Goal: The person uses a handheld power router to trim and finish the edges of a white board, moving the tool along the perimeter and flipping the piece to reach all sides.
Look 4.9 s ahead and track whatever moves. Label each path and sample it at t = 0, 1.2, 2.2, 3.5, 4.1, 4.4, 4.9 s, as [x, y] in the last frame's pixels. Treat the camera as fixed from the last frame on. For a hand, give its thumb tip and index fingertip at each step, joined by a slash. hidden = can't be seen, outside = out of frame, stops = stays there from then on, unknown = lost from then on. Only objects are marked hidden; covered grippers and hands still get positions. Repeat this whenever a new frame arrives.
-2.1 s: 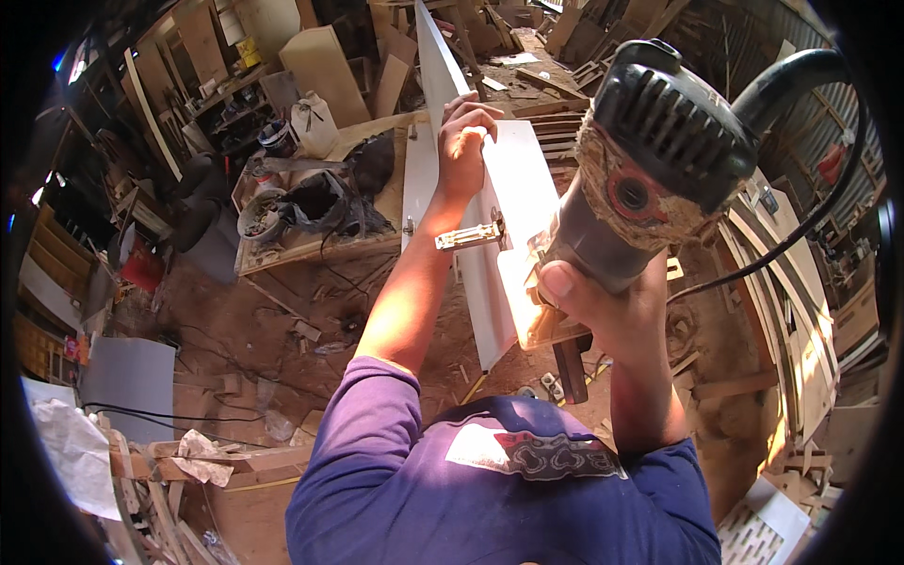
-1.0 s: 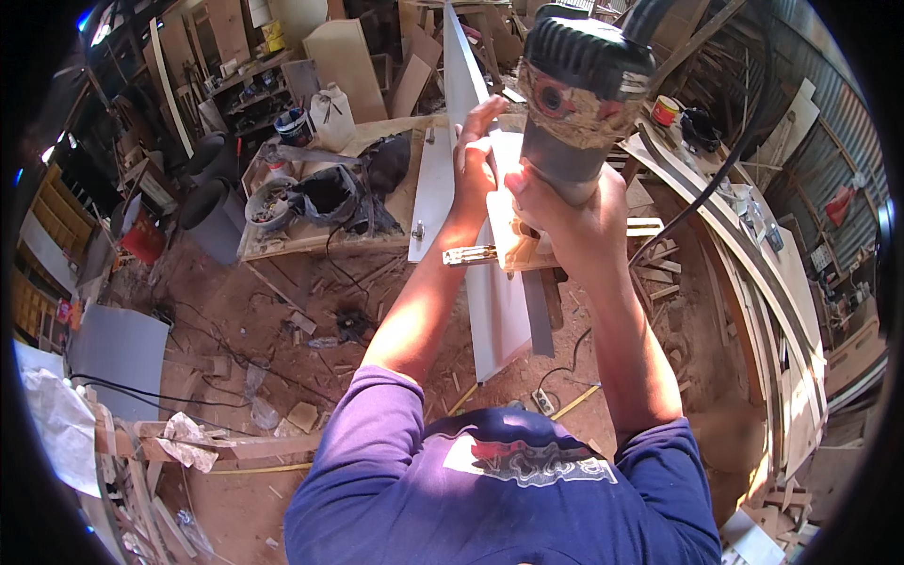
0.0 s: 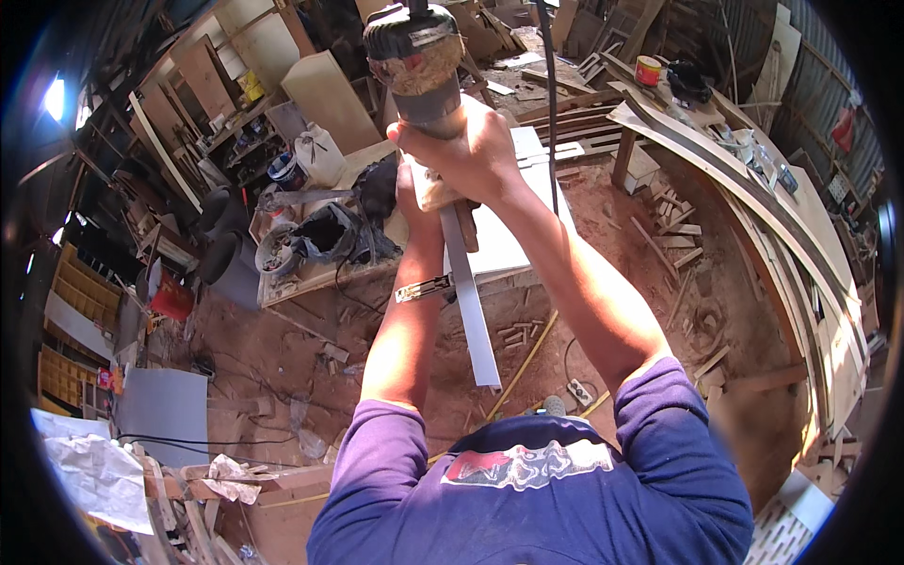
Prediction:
handheld power router with edge guide: [428, 96] [407, 53] [404, 39] [400, 72] [394, 57] [398, 66] [374, 31]
large white board with hinges and plywood back: [455, 233] [458, 206] [459, 159] [445, 135] stops
left hand: [404, 153]/[431, 136] [421, 156]/[422, 137] [452, 162]/[414, 139] [411, 132]/[395, 147] [414, 141]/[397, 147] [417, 145]/[398, 150] [411, 143]/[389, 151]
right hand: [401, 137]/[421, 124] [386, 71]/[409, 74] [386, 46]/[403, 51] [388, 30]/[396, 35] [381, 18]/[393, 31] [379, 29]/[395, 32] [367, 49]/[396, 44]

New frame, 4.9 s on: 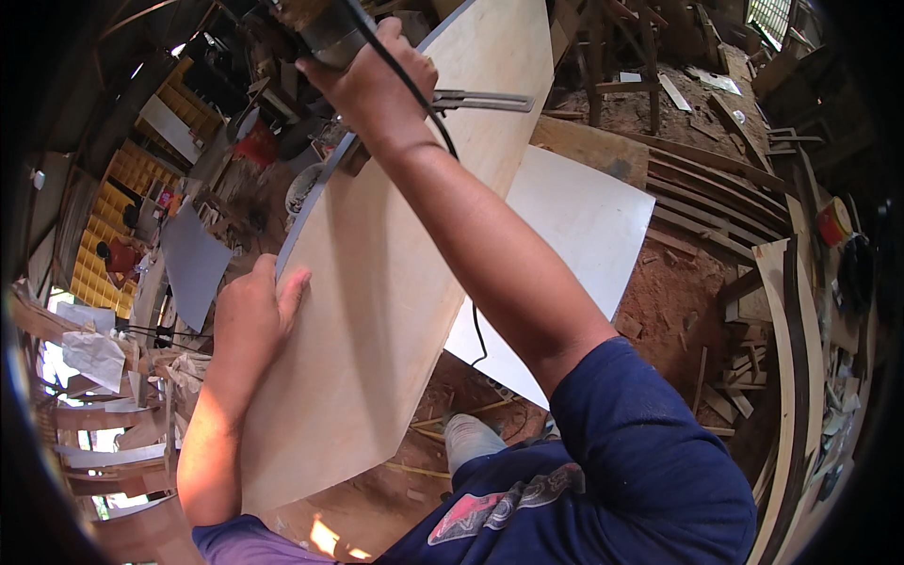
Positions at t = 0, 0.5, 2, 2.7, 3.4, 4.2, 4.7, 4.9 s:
handheld power router with edge guide: [328, 28] [427, 38] [518, 273] [420, 305] [512, 285] [664, 305] [720, 320] [739, 322]
large white board with hinges and plywood back: [403, 233] [383, 215] [388, 248] [336, 332] [326, 327] [333, 355] [339, 352] [343, 349]
left hand: [304, 277]/[275, 278] [300, 293]/[279, 285] [290, 271]/[313, 237] [355, 305]/[356, 287] [290, 279]/[281, 238] [262, 342]/[251, 345] [262, 334]/[247, 324] [266, 324]/[252, 314]
right hand: [305, 70]/[379, 47] [398, 0]/outside [487, 301]/[506, 264] [407, 336]/[423, 276] [481, 320]/[492, 285] [627, 326]/[644, 300] [689, 331]/[705, 312] [712, 328]/[725, 313]

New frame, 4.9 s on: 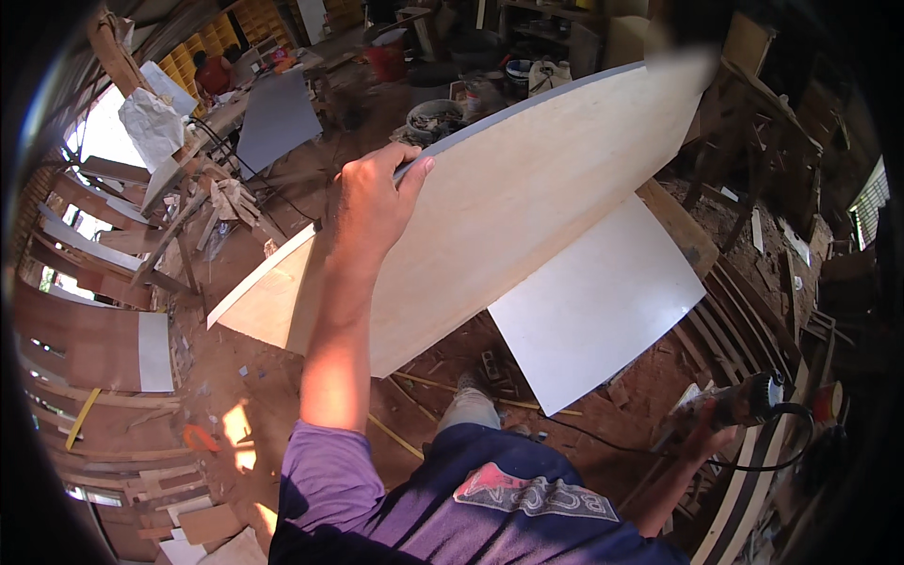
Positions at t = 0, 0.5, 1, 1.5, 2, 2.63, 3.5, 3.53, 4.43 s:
handheld power router with edge guide: [733, 407] [755, 456] [767, 436] [744, 385] [722, 384] [722, 403] [729, 369] [728, 368] [705, 353]
large white board with hinges and plywood back: [480, 226] [496, 205] [499, 206] [498, 210] [591, 228] [628, 298] [583, 316] [584, 316] [568, 325]
left hand: [432, 165]/[419, 151] [430, 161]/[406, 153] [444, 163]/[407, 151] [499, 162]/[435, 140] [630, 271]/[638, 227] [601, 421]/[627, 386] [589, 421]/[604, 391] [593, 424]/[610, 395] [590, 416]/[590, 417]
right hand: [713, 400]/[725, 396] [744, 439]/[749, 440] [750, 417]/[759, 418] [740, 376]/[742, 374] [734, 375]/[720, 374] [730, 396]/[720, 397] [727, 371]/[716, 372] [725, 370]/[714, 371] [714, 358]/[691, 364]

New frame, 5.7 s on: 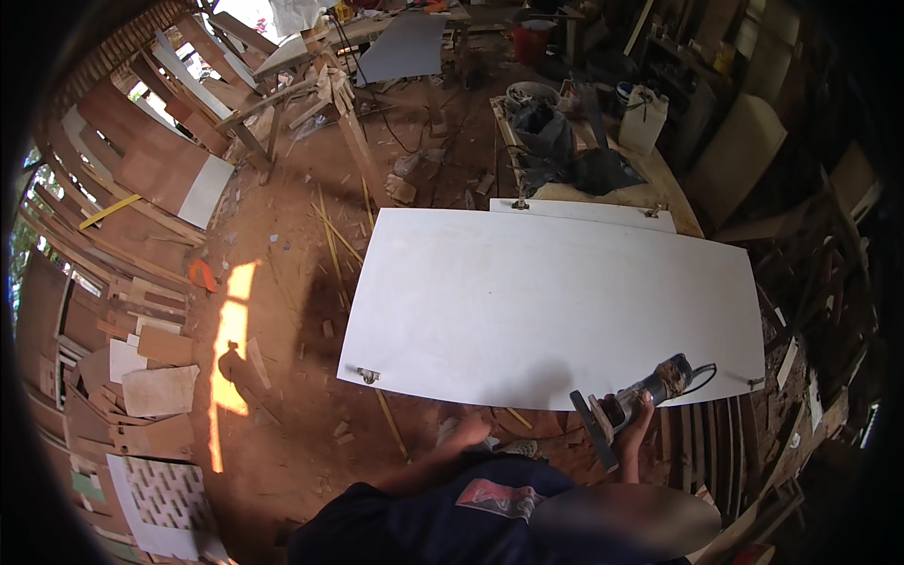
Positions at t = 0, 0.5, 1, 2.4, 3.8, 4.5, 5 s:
handheld power router with edge guide: [647, 390] [599, 338] [593, 308] [579, 301] [579, 301] [569, 310] [555, 328]
left hand: [492, 417]/[487, 412] [487, 419]/[479, 418] [457, 393]/[473, 394] [445, 405]/[446, 410] [487, 387]/[481, 383] [516, 394]/[508, 391] [577, 365]/[555, 358]
right hand: [650, 392]/[624, 392] [617, 342]/[583, 351] [601, 298]/[579, 299] [632, 388]/[623, 390] [651, 390]/[656, 391] [594, 317]/[582, 295] [573, 349]/[580, 331]

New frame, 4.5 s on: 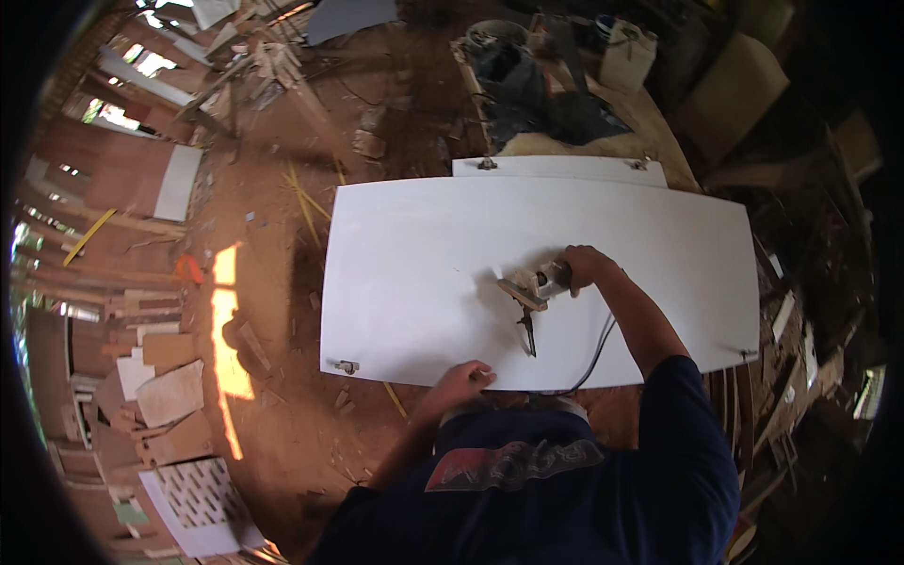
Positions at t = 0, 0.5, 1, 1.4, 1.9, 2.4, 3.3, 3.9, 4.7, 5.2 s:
handheld power router with edge guide: [549, 280] [532, 306] [493, 329] [438, 373] [438, 381] [418, 416] [427, 401] [464, 341] [475, 365] [314, 418]
left hand: [494, 378]/[488, 372] [554, 351]/[533, 338] [485, 323]/[485, 296] [444, 398]/[454, 325] [447, 425]/[452, 374] [415, 444]/[451, 375] [405, 426]/[463, 363] [417, 350]/[455, 258] [436, 390]/[488, 303] [243, 466]/[207, 375]
right hand: [575, 289]/[562, 264] [551, 332]/[559, 308] [529, 366]/[538, 324] [517, 318]/[517, 280] [461, 325]/[458, 300] [495, 404]/[484, 377] [521, 389]/[511, 345] [608, 285]/[615, 236] [672, 336]/[670, 262] [361, 324]/[345, 246]

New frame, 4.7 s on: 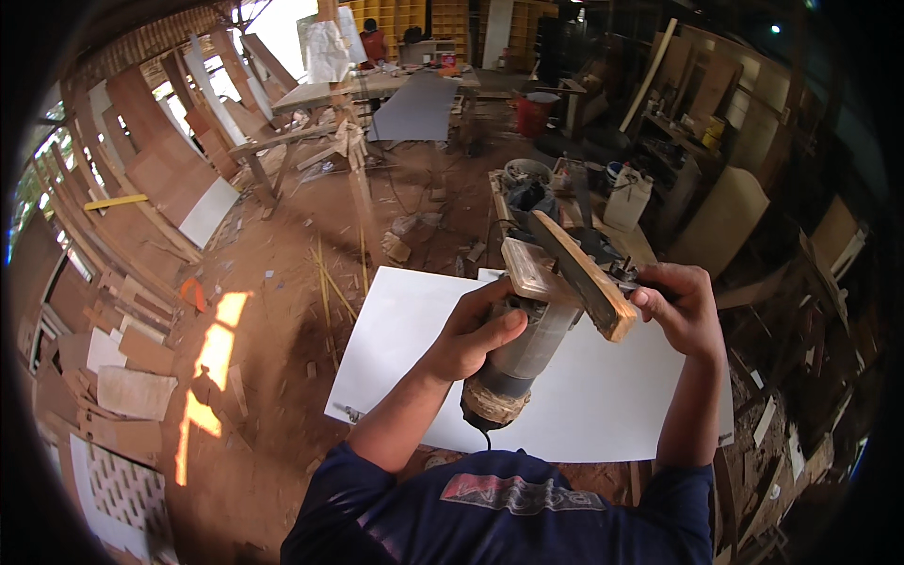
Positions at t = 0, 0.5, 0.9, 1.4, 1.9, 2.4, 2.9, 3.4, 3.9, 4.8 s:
handheld power router with edge guide: [525, 339] [406, 361] [347, 407] [339, 423] [340, 424] [340, 425] [346, 425] [349, 420] [359, 405] [340, 418]
left hand: [521, 317]/[545, 287] [375, 345]/[377, 279] [311, 403]/[301, 333] [296, 421]/[282, 342] [296, 423]/[286, 342] [297, 419]/[292, 345] [304, 417]/[297, 343] [307, 411]/[303, 338] unknown
right hand: [633, 296]/[632, 280] [513, 253]/[501, 233] [429, 286]/[414, 257] [425, 292]/[411, 264] [430, 291]/[416, 263] [431, 288]/[418, 261] [441, 287]/[429, 264] [447, 283]/[440, 261] [447, 279]/[442, 260] [439, 280]/[420, 248]

